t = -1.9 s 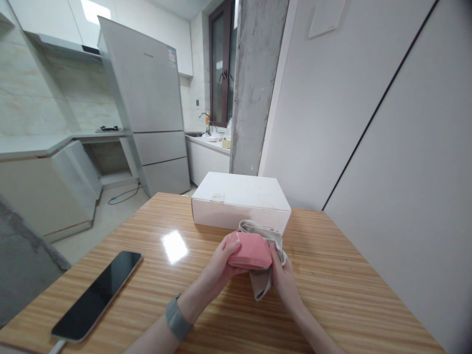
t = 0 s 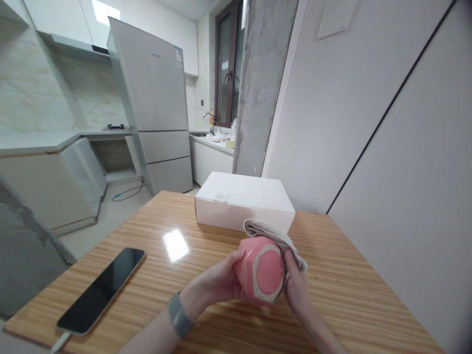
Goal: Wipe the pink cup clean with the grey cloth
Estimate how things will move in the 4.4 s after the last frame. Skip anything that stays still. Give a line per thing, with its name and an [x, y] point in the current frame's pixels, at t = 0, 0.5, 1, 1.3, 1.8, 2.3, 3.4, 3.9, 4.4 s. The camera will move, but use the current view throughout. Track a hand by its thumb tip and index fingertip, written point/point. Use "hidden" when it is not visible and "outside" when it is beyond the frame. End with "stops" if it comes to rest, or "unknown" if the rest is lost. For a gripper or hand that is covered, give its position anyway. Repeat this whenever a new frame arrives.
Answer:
pink faceted cup: [260, 269] [249, 249] [242, 244] [248, 247] [251, 247] [253, 251] stops
grey cloth: [284, 248] [274, 251] [267, 255] [271, 257] [271, 258] [274, 259] stops
left hand: [243, 249]/[266, 264] [233, 231]/[262, 250] [246, 245]/[235, 227] [245, 241]/[240, 228] [261, 266]/[239, 228] [249, 244]/[246, 237] [261, 269]/[245, 231] [252, 251]/[246, 235] [263, 269]/[242, 229]
right hand: [284, 248]/[273, 241] [274, 247]/[264, 242] [270, 249]/[262, 241] [271, 248]/[263, 242] [273, 248]/[262, 244] [275, 247]/[264, 244] [278, 247]/[268, 245] stops

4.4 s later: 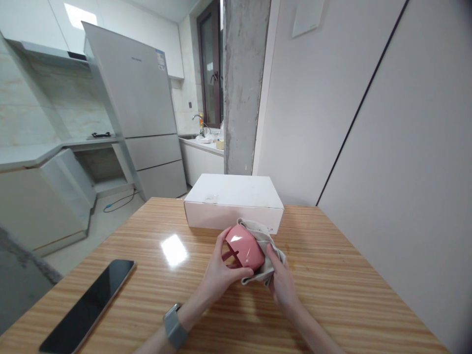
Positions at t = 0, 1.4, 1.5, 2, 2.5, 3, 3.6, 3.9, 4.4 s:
left hand: [252, 265]/[232, 228] [243, 252]/[236, 236] [247, 259]/[233, 232] [239, 245]/[233, 231] [251, 267]/[234, 229] [253, 271]/[232, 226] [256, 275]/[233, 227] [254, 273]/[231, 225] [220, 236]/[255, 251]
right hand: [267, 243]/[259, 242] [267, 244]/[258, 242] [266, 243]/[258, 242] [267, 243]/[258, 240] [267, 242]/[258, 241] [266, 241]/[257, 239] [267, 241]/[259, 239] [266, 243]/[256, 240] [263, 244]/[250, 252]

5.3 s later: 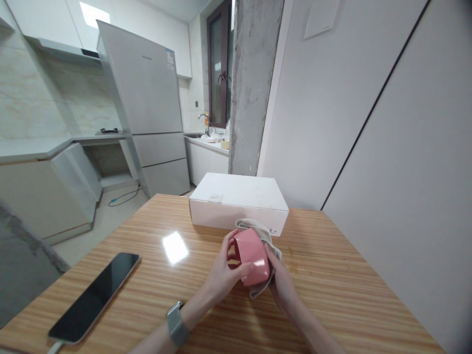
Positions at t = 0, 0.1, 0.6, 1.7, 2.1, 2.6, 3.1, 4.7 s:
pink faceted cup: [251, 257] [251, 257] [258, 260] [252, 258] [249, 256] [245, 249] [247, 251] [309, 264]
grey cloth: [268, 253] [268, 252] [274, 249] [271, 255] [269, 256] [270, 255] [273, 255] [348, 351]
left hand: [251, 265]/[239, 233] [251, 265]/[239, 233] [261, 279]/[247, 238] [254, 266]/[242, 237] [244, 252]/[243, 244] [248, 255]/[235, 233] [247, 252]/[233, 232] [328, 274]/[298, 231]
right hand: [265, 242]/[253, 241] [264, 240]/[254, 240] [270, 237]/[253, 243] [269, 239]/[250, 243] [272, 241]/[250, 245] [273, 241]/[254, 242] [279, 238]/[261, 240] [373, 322]/[367, 307]

